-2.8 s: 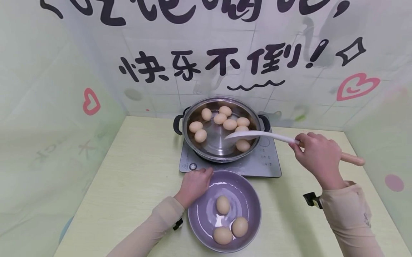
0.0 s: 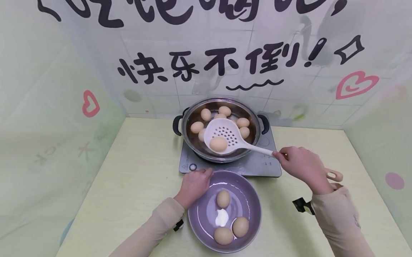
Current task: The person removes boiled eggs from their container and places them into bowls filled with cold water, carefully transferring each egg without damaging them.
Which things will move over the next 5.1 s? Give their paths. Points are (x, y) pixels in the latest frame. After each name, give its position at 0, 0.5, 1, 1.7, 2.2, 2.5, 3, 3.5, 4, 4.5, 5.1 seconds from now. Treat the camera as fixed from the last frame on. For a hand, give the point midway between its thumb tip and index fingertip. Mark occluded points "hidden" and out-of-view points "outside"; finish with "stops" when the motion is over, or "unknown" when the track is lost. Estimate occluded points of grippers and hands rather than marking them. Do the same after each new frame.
white slotted spoon with wooden handle: (255, 148) (274, 165) (278, 192) (270, 205) (267, 206) (265, 204) (267, 200) (265, 187) (261, 143) (254, 131) (253, 135)
brown egg: (219, 144) (231, 159) (232, 189) (229, 209) (229, 214) (227, 218) (218, 206) stops
right hand: (273, 160) (295, 179) (297, 206) (286, 216) (282, 216) (281, 215) (283, 210) (285, 197) (278, 157) (267, 143) (263, 143)

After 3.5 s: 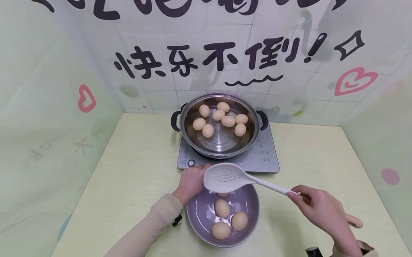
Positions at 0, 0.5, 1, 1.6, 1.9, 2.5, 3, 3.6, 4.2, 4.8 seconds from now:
white slotted spoon with wooden handle: (264, 183) (260, 139) (253, 128) (252, 131) (251, 134) (249, 143) (249, 147) stops
brown egg: (208, 131) (208, 131) (208, 131) (209, 134) (209, 139) (210, 147) (213, 149) (214, 149) (213, 146) (212, 145)
right hand: (283, 194) (276, 153) (266, 139) (262, 139) (261, 143) (260, 151) (261, 155) stops

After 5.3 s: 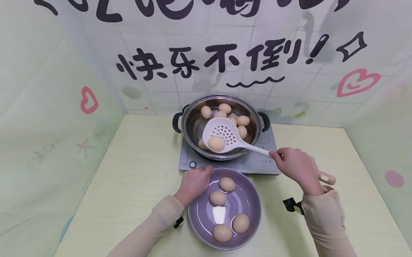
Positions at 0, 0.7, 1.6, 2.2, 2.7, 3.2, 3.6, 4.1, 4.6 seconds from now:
white slotted spoon with wooden handle: (254, 148) (269, 161) (274, 200) (267, 205) (266, 204) (267, 200) (269, 195) (264, 165) (248, 139)
brown egg: (216, 143) (228, 155) (230, 201) (227, 211) (229, 218) (222, 212) stops
right hand: (269, 159) (290, 176) (290, 211) (283, 215) (281, 214) (283, 210) (286, 204) (283, 176) (265, 152)

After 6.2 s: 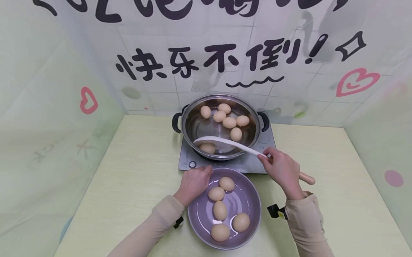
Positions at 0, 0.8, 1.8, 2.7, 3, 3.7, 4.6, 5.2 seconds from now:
white slotted spoon with wooden handle: (243, 147) (245, 148) (248, 150) (269, 165) (276, 180) (278, 195) (279, 194) (280, 177)
brown egg: (208, 148) (214, 150) (215, 143) (229, 158) (235, 171) (238, 195) (228, 202) (228, 202)
right hand: (256, 157) (258, 158) (264, 160) (289, 180) (295, 195) (296, 208) (294, 205) (297, 187)

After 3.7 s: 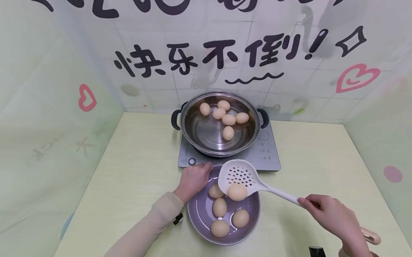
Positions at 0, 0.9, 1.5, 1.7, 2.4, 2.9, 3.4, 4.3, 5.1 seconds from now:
white slotted spoon with wooden handle: (277, 192) (279, 190) (279, 174) (274, 158) (261, 128) (257, 134) (256, 142) (254, 143) (252, 148)
brown egg: (237, 192) (224, 198) stops
brown egg: (228, 133) (228, 133) (228, 133) (228, 133) (228, 133) (222, 136) (225, 146) (221, 145) (215, 147)
right hand: (295, 205) (293, 202) (296, 184) (292, 168) (275, 141) (269, 143) (268, 150) (266, 155) (265, 159)

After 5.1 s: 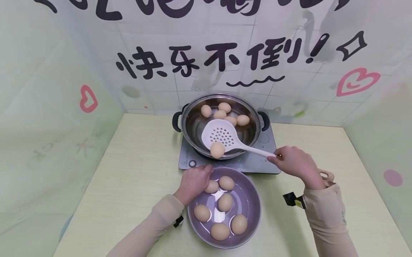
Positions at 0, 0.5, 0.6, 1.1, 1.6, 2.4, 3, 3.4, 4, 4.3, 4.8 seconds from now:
white slotted spoon with wooden handle: (253, 150) (253, 149) (254, 149) (266, 149) (285, 175) (292, 196) (286, 193) (283, 190) (285, 170) (277, 129) (264, 119)
brown egg: (217, 150) (212, 136) (217, 135) (226, 140) (237, 164) (248, 191) (245, 199) (243, 201) stops
right hand: (266, 161) (267, 159) (267, 159) (282, 161) (301, 188) (305, 207) (298, 202) (298, 198) (302, 179) (293, 143) (275, 129)

